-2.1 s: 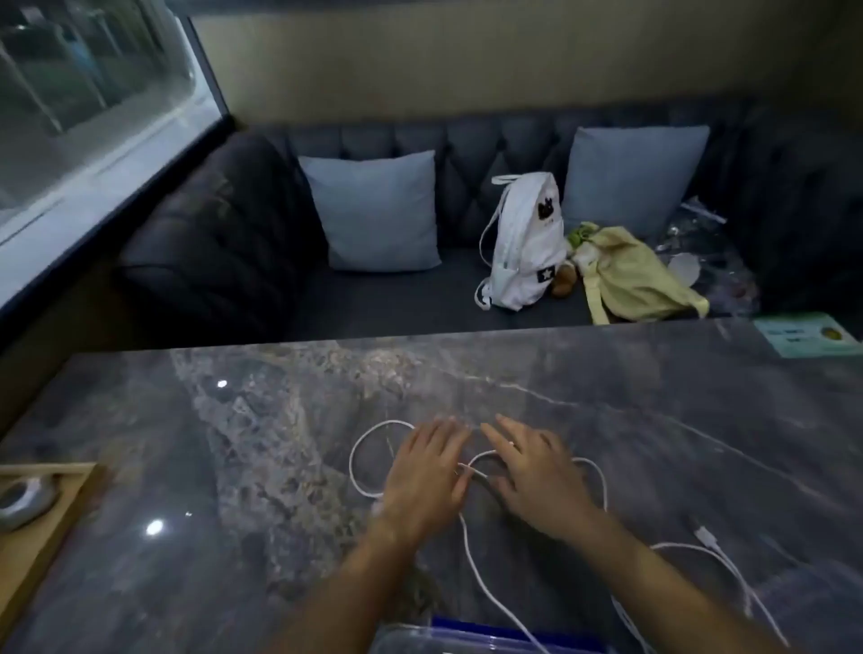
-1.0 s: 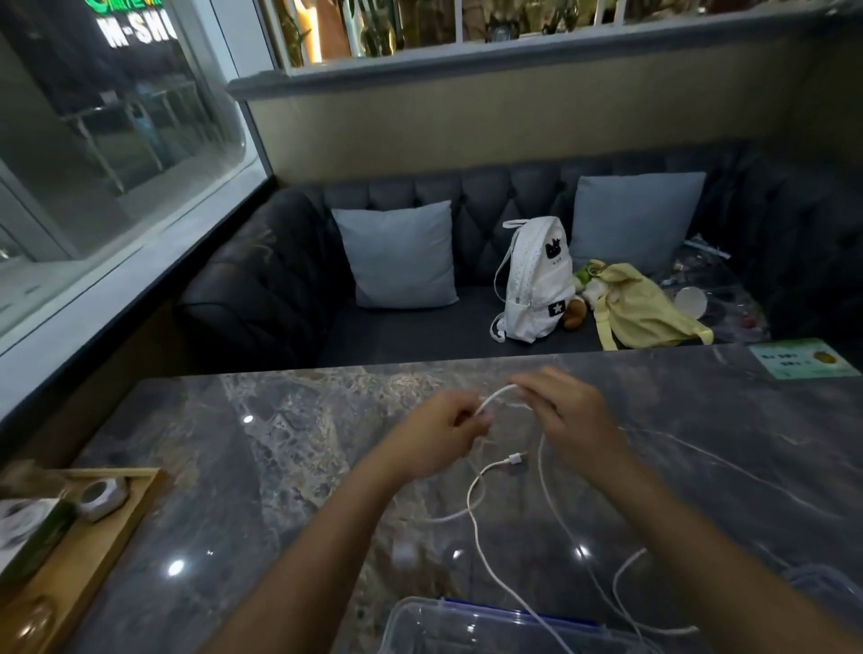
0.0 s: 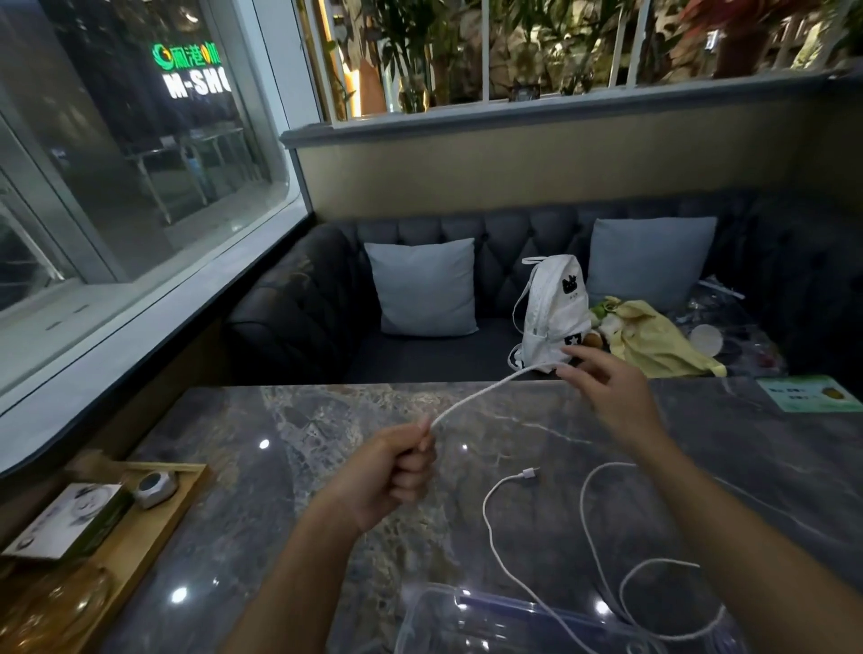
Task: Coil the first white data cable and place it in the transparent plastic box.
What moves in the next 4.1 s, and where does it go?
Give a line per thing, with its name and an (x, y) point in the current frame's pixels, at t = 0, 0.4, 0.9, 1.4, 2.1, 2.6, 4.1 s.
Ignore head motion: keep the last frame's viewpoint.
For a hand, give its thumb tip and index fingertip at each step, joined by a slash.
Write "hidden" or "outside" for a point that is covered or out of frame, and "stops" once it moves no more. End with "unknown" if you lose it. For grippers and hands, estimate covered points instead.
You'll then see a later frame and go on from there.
white data cable: (573, 364) (514, 436) (474, 544) (445, 444) (424, 417) (405, 558) (455, 528)
left hand: (431, 417)/(421, 446) (356, 410)/(364, 405) (369, 417)/(374, 445) (432, 438)/(429, 474) (386, 438)/(369, 482) (363, 448)/(368, 477) (428, 469)/(427, 507)
right hand: (557, 365)/(557, 344) (532, 449)/(489, 432) (492, 524)/(478, 526) (440, 438)/(434, 435) (508, 408)/(491, 388) (446, 581)/(463, 582) (422, 488)/(418, 466)

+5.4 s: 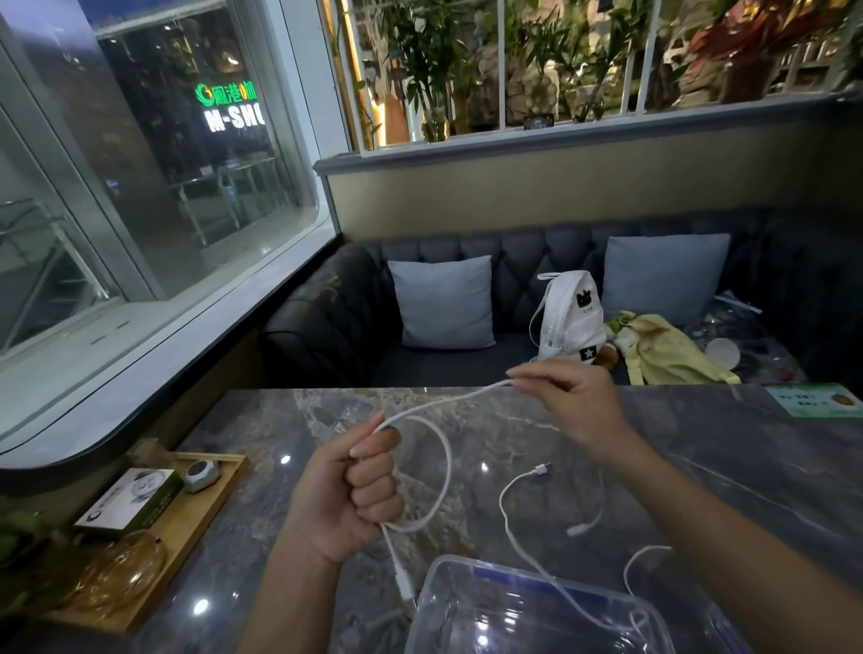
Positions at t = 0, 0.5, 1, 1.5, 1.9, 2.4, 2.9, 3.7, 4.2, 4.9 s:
white data cable: (425, 432) (396, 471) (417, 505) (442, 517) (427, 505) (411, 514) (421, 504) (457, 505) (484, 499) (521, 498)
left hand: (400, 415)/(371, 446) (339, 407)/(338, 429) (425, 449)/(451, 479) (432, 464)/(413, 497) (411, 458)/(399, 496) (391, 463)/(354, 508) (393, 444)/(396, 500) (438, 434)/(432, 480) (465, 434)/(459, 469) (504, 431)/(495, 465)
right hand: (510, 382)/(505, 362) (512, 514)/(481, 526) (433, 470)/(428, 473) (428, 473)/(413, 439) (422, 468)/(428, 484) (412, 482)/(419, 488) (427, 445)/(412, 470) (476, 460)/(464, 490) (512, 490)/(521, 500) (510, 521)/(489, 468)

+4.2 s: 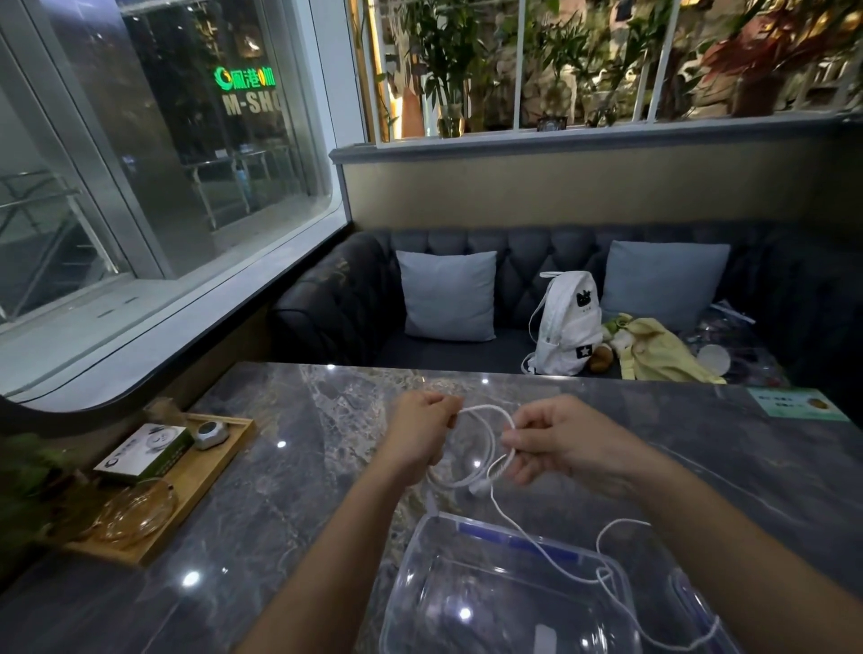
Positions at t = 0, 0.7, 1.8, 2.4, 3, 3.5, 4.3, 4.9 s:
white data cable: (472, 448) (504, 449) (505, 465) (510, 464) (518, 454) (488, 463) (458, 424) (474, 438)
left hand: (460, 396)/(452, 422) (494, 393)/(484, 418) (498, 407)/(498, 437) (511, 460)/(495, 454) (510, 463)/(509, 405) (479, 480)/(464, 469) (440, 443)/(447, 443) (449, 426)/(456, 429)
right hand: (497, 439)/(504, 447) (494, 469)/(478, 422) (511, 425)/(512, 447) (515, 424)/(522, 452) (523, 419)/(519, 440) (510, 458)/(516, 484) (503, 440)/(487, 414) (490, 448)/(489, 451)

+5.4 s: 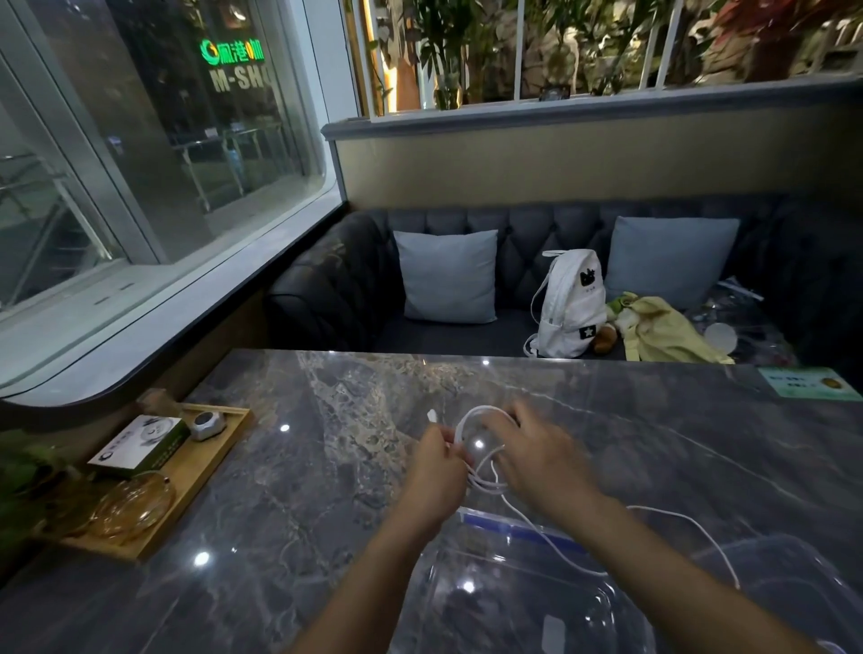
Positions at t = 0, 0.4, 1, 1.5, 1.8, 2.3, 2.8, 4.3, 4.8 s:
white data cable: (483, 448) (494, 444) (477, 424) (480, 427) (493, 438) (473, 448) (469, 451) (476, 487) (479, 543)
left hand: (456, 445)/(466, 444) (474, 452)/(483, 457) (431, 423)/(409, 407) (466, 421)/(488, 439) (481, 434)/(490, 448) (459, 440)/(453, 432) (444, 418)/(445, 424) (465, 500)/(460, 503) (456, 545)/(459, 540)
right hand: (496, 446)/(486, 422) (503, 424)/(496, 421) (495, 389)/(489, 398) (489, 383)/(485, 392) (495, 392)/(495, 398) (478, 407)/(475, 419) (466, 428)/(476, 431) (501, 473)/(508, 501) (499, 539)/(510, 558)

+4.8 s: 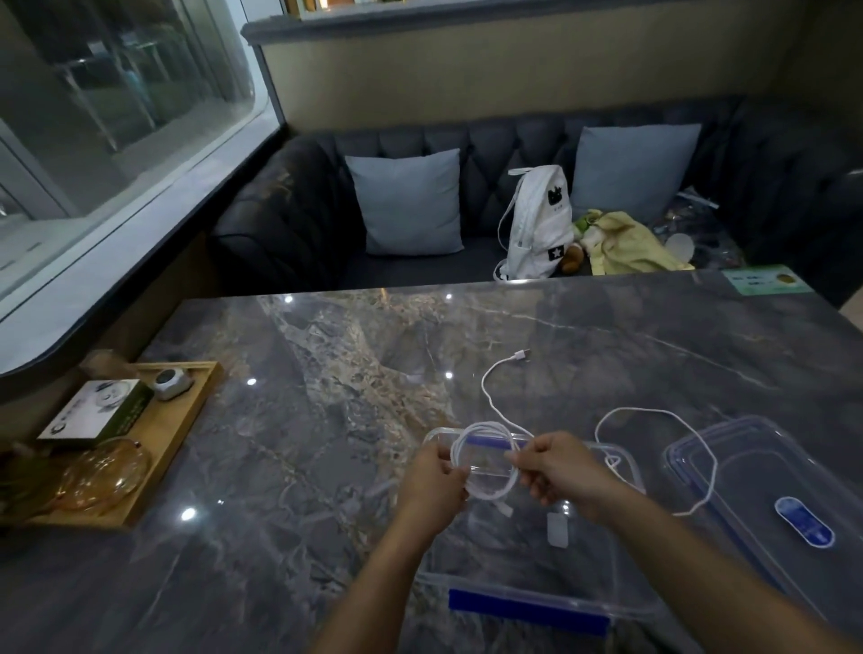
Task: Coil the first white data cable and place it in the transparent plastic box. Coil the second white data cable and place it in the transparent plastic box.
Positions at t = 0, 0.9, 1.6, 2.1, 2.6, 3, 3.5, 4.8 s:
white data cable: (485, 460) (481, 490) stops
white data cable: (612, 463) (612, 463) (600, 438) (603, 432) (596, 400) (633, 321) (603, 212) (548, 327)
left hand: (463, 464)/(466, 459) (465, 487)/(461, 485) (486, 382)/(487, 374) (487, 389)/(497, 381) (488, 367)/(487, 365) (493, 309)/(481, 330) (458, 278)/(442, 304) (480, 330)/(498, 362)
right hand: (505, 454)/(518, 469) (495, 486)/(508, 508) (500, 418)/(498, 414) (499, 385)/(506, 390) (506, 368)/(504, 368) (533, 306)/(538, 309) (581, 262)/(566, 242) (484, 344)/(492, 341)

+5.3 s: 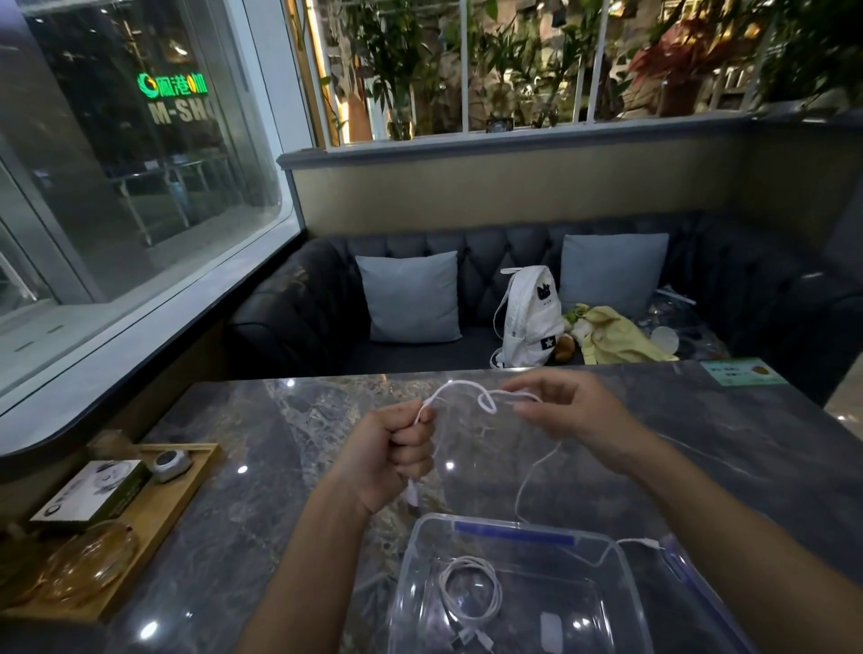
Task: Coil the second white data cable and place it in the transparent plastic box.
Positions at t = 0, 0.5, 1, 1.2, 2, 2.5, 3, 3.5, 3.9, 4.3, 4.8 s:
white data cable: (487, 401) (492, 394) (495, 391) (491, 379) (467, 369) (501, 376) (469, 381) (476, 394) (487, 412) (493, 421) (492, 407)
left hand: (425, 409)/(427, 418) (409, 401)/(407, 414) (392, 396)/(397, 414) (399, 399)/(402, 413) (419, 401)/(432, 430) (403, 385)/(406, 400) (399, 386)/(399, 412) (471, 414)/(481, 394) (480, 415)/(493, 422) (477, 425)/(492, 424) (465, 412)/(481, 407)
right hand: (513, 409)/(501, 392) (537, 376)/(540, 390) (535, 388)/(553, 413) (530, 403)/(531, 389) (519, 384)/(526, 399) (571, 357)/(584, 392) (519, 391)/(538, 420) (491, 413)/(490, 420) (504, 433)/(508, 443) (492, 414)/(502, 418) (499, 415)/(528, 441)

